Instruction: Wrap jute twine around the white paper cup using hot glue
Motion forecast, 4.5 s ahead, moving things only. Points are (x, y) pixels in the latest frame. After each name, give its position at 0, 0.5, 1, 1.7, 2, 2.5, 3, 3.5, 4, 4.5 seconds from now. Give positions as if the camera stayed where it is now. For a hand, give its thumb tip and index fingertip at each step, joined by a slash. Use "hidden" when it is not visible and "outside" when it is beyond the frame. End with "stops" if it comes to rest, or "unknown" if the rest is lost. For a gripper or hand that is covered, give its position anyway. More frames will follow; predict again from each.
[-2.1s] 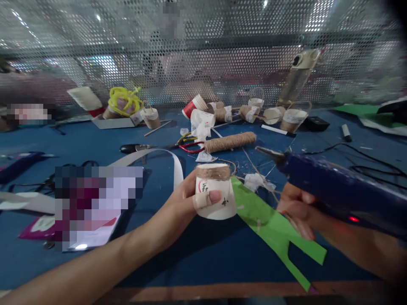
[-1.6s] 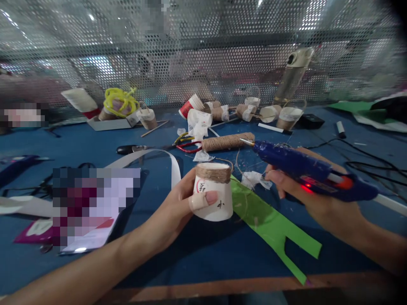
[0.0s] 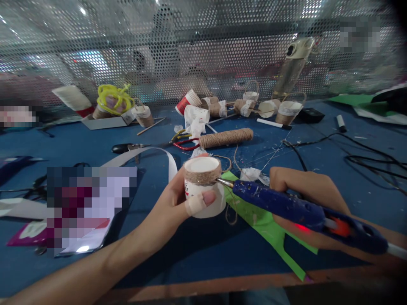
white paper cup with twine band: (204, 188) (204, 189) (204, 187) (202, 189) (204, 186) (209, 183) (212, 186) (213, 187) (212, 188) (218, 197)
blue hot glue gun: (302, 213) (304, 216) (307, 204) (305, 195) (303, 175) (286, 183) (286, 178) (284, 175) stops
left hand: (213, 190)/(212, 164) (212, 193)/(211, 163) (206, 188)/(211, 164) (205, 188)/(212, 166) (212, 185)/(212, 165) (230, 193)/(211, 166) (231, 197)/(214, 169) (231, 199)/(214, 168) (231, 198)/(216, 169) (225, 201)/(226, 177)
right hand: (268, 210)/(288, 208) (270, 208)/(290, 209) (269, 206)/(294, 207) (272, 197)/(286, 203) (260, 182)/(276, 191) (241, 205)/(244, 181) (243, 204)/(247, 180) (243, 201)/(249, 179) (244, 188)/(250, 183) (243, 192)/(252, 183)

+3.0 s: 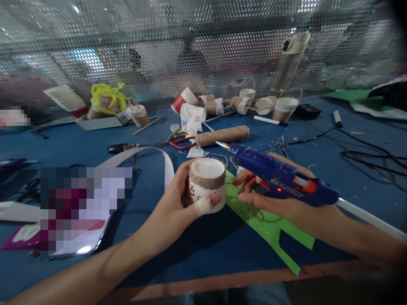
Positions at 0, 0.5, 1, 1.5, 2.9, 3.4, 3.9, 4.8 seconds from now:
white paper cup with twine band: (207, 185) (208, 186) (208, 186) (213, 196) (217, 202) (216, 194) (225, 178) (227, 175)
blue hot glue gun: (281, 175) (278, 172) (280, 170) (279, 170) (276, 173) (268, 193) (284, 180) (285, 179)
left hand: (226, 195)/(210, 167) (226, 198)/(210, 166) (226, 196)/(211, 167) (220, 199)/(222, 175) (222, 200)/(229, 178) (222, 188)/(226, 176) (208, 170)/(206, 178) (210, 174)/(207, 180)
right hand: (239, 202)/(242, 178) (238, 199)/(245, 177) (240, 186)/(245, 181) (239, 190)/(248, 181) (238, 201)/(243, 168) (229, 220)/(237, 183) (241, 206)/(245, 157) (241, 205)/(247, 158)

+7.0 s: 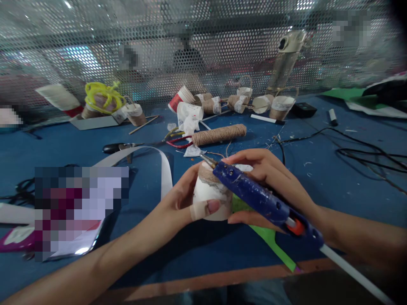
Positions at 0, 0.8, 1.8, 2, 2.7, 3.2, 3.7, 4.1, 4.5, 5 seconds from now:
white paper cup with twine band: (213, 193) (205, 190) (193, 179) (191, 178) (193, 179) (193, 180) (192, 183) (196, 184) (193, 184) (191, 185)
blue hot glue gun: (266, 202) (289, 180) (298, 184) (296, 206) (291, 209) (293, 209) (295, 206) (294, 214) (296, 208) (297, 203)
left hand: (223, 201)/(221, 170) (213, 190)/(207, 160) (201, 186)/(188, 152) (200, 185)/(187, 151) (207, 189)/(192, 153) (206, 191)/(191, 153) (198, 192)/(190, 150) (203, 193)/(198, 153) (194, 191)/(194, 148) (192, 190)/(193, 149)
right hand: (224, 205)/(241, 189) (243, 188)/(253, 175) (254, 181)/(265, 186) (259, 183)/(272, 196) (256, 200)/(273, 207) (256, 201)/(274, 207) (255, 207)/(277, 207) (259, 203)/(279, 211) (261, 196)/(279, 210) (257, 201)/(277, 206)

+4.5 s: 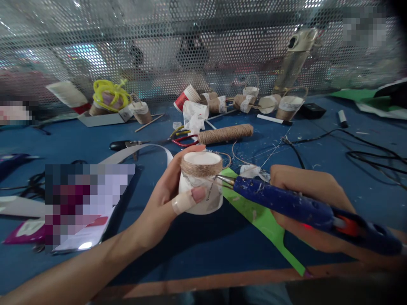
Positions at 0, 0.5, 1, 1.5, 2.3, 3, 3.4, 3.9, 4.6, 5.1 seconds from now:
white paper cup with twine band: (201, 183) (200, 183) (203, 187) (212, 183) (216, 190) (221, 196) (220, 199) (214, 194) (200, 200) (201, 181)
blue hot glue gun: (308, 211) (309, 206) (308, 181) (294, 187) (284, 170) (286, 173) (283, 178) (288, 179) (283, 157) (308, 170)
roll of jute twine: (225, 134) (225, 134) (225, 134) (225, 134) (225, 134) (225, 134) (225, 134) (225, 134) (225, 134) (227, 146)
left hand: (203, 190)/(201, 147) (201, 188)/(201, 147) (207, 195)/(205, 152) (230, 191)/(213, 158) (231, 202)/(217, 162) (230, 208)/(227, 166) (231, 208)/(228, 164) (222, 188)/(218, 162) (201, 210)/(207, 149) (210, 177)/(208, 157)
right hand: (270, 197)/(289, 212) (266, 202)/(287, 208) (264, 181)/(280, 193) (241, 212)/(254, 188) (242, 194)/(256, 180) (243, 199)/(257, 183) (241, 200)/(256, 186) (240, 199)/(255, 187) (248, 169)/(262, 168) (259, 182)/(264, 175)

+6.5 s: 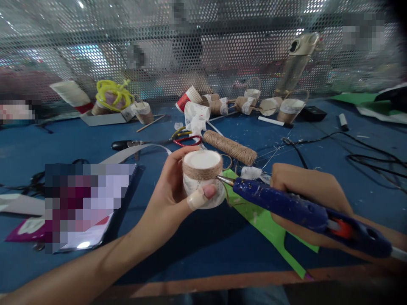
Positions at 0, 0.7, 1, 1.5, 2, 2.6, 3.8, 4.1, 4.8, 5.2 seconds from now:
white paper cup with twine band: (203, 179) (203, 181) (201, 181) (202, 183) (201, 182) (208, 181) (215, 183) (217, 187) (221, 194) (222, 195)
blue hot glue gun: (304, 213) (304, 214) (300, 208) (303, 213) (296, 194) (291, 190) (281, 174) stops
left hand: (215, 187)/(201, 152) (209, 185)/(202, 151) (204, 183)/(202, 151) (207, 183)/(206, 148) (207, 183)/(207, 150) (225, 189)/(209, 158) (234, 192)/(214, 160) (234, 197)/(218, 163) (232, 199)/(223, 166) (230, 201)/(224, 168)
right hand: (271, 201)/(290, 208) (273, 201)/(290, 210) (272, 199)/(288, 206) (273, 201)/(290, 207) (267, 193)/(285, 202) (244, 211)/(247, 188) (239, 197)/(254, 184) (241, 196)/(257, 183) (241, 199)/(253, 179) (240, 201)/(251, 178)

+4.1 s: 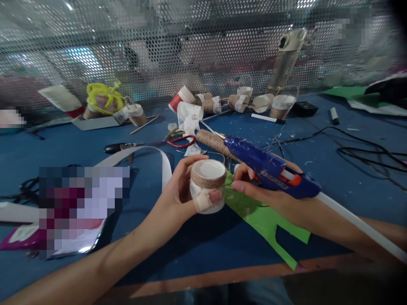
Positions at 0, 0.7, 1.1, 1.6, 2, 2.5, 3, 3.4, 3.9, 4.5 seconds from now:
white paper cup with twine band: (208, 186) (212, 193) (212, 193) (212, 196) (213, 197) (208, 190) (211, 194) (199, 182) (194, 182) (195, 177)
blue hot glue gun: (270, 167) (269, 169) (270, 169) (272, 168) (273, 170) (275, 177) (280, 183) (292, 202) (300, 212) (288, 212)
left hand: (224, 195)/(209, 162) (222, 197)/(214, 165) (221, 199)/(215, 167) (222, 193)/(218, 167) (222, 195)/(220, 168) (215, 186)/(215, 169) (220, 200)/(221, 174) (201, 182)/(210, 159) (195, 181)/(201, 157) (200, 183)/(196, 160)
right hand: (232, 194)/(246, 180) (232, 197)/(242, 177) (232, 198)/(241, 176) (230, 197)/(243, 176) (231, 195)/(243, 179) (234, 198)/(244, 183) (236, 203)/(246, 189) (252, 198)/(257, 199) (259, 192)/(272, 202) (261, 187)/(278, 202)

